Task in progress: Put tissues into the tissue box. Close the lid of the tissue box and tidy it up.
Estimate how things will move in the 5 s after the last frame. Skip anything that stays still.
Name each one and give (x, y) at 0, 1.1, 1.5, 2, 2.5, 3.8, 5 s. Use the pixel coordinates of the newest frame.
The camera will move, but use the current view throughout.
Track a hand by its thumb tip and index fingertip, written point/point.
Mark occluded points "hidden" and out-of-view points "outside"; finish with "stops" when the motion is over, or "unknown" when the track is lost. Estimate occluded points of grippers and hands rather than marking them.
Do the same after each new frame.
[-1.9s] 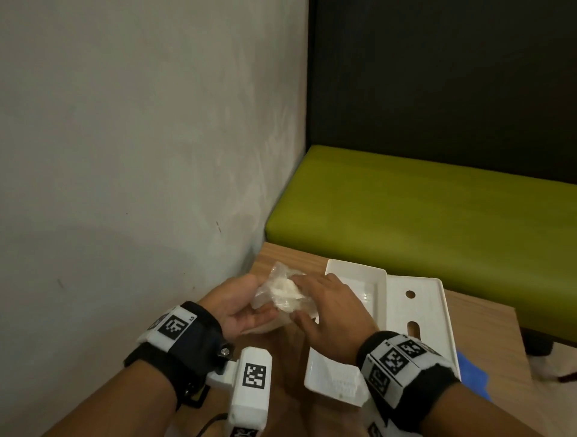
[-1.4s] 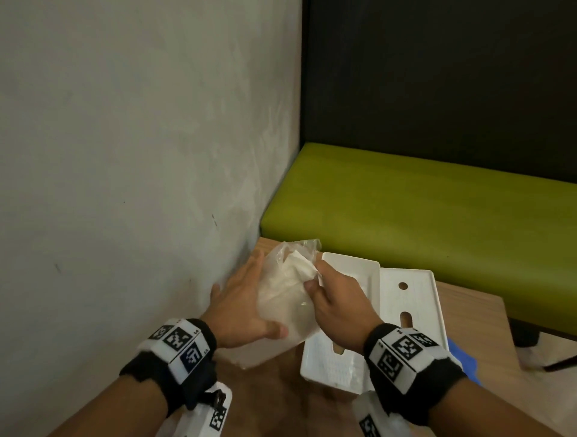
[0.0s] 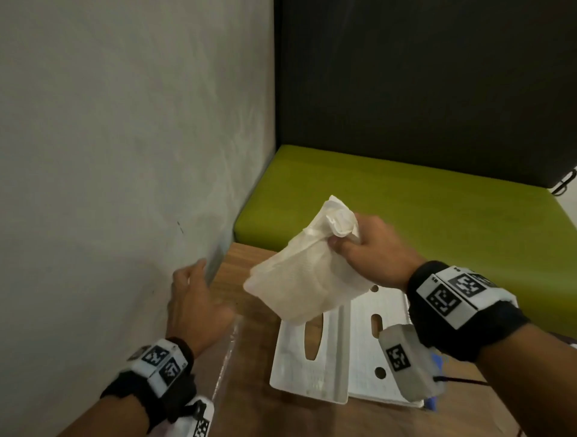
stack of white tissues: (307, 268) (331, 284) (325, 309) (318, 314) (322, 323) (317, 330) hidden
clear plastic wrapper: (215, 365) (194, 336) stops
left hand: (234, 306)/(206, 261) (339, 286)/(326, 260) (344, 295)/(325, 269) (333, 290)/(314, 268) (325, 319)/(316, 302) (317, 365)/(316, 335) unknown
right hand: (330, 233)/(328, 238) (348, 253)/(341, 251) (350, 234)/(362, 215) (343, 286)/(344, 280) (340, 304)/(346, 293) (387, 344)/(403, 322) unknown

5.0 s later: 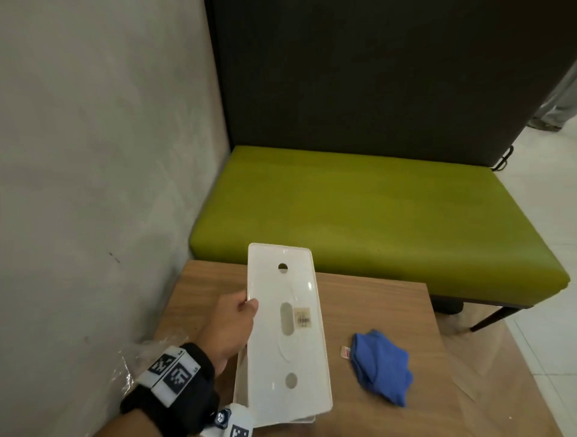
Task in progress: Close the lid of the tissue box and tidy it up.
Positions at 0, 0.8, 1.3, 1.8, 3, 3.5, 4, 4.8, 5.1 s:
white plastic tissue box: (242, 374) (242, 374) (242, 374) hidden (274, 335) (263, 336) (284, 308) (289, 297) (282, 293)
white lid with holes: hidden hidden hidden hidden (236, 322) (235, 323) (257, 305) (257, 318) (254, 339)

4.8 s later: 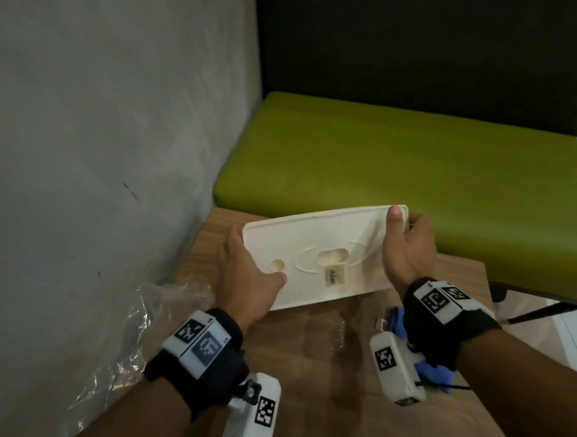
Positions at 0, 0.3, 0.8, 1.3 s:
stack of white tissues: hidden hidden (321, 267) (309, 291)
white plastic tissue box: (325, 257) (318, 251) (324, 287) (309, 298)
white lid with holes: (328, 259) (324, 279) hidden hidden
left hand: (285, 274)/(249, 228) (267, 289)/(242, 231) (301, 320)/(269, 287) (269, 335)/(271, 290)
right hand: (395, 206)/(399, 216) (394, 236)/(407, 242) (404, 263)/(398, 286) (370, 295)/(370, 289)

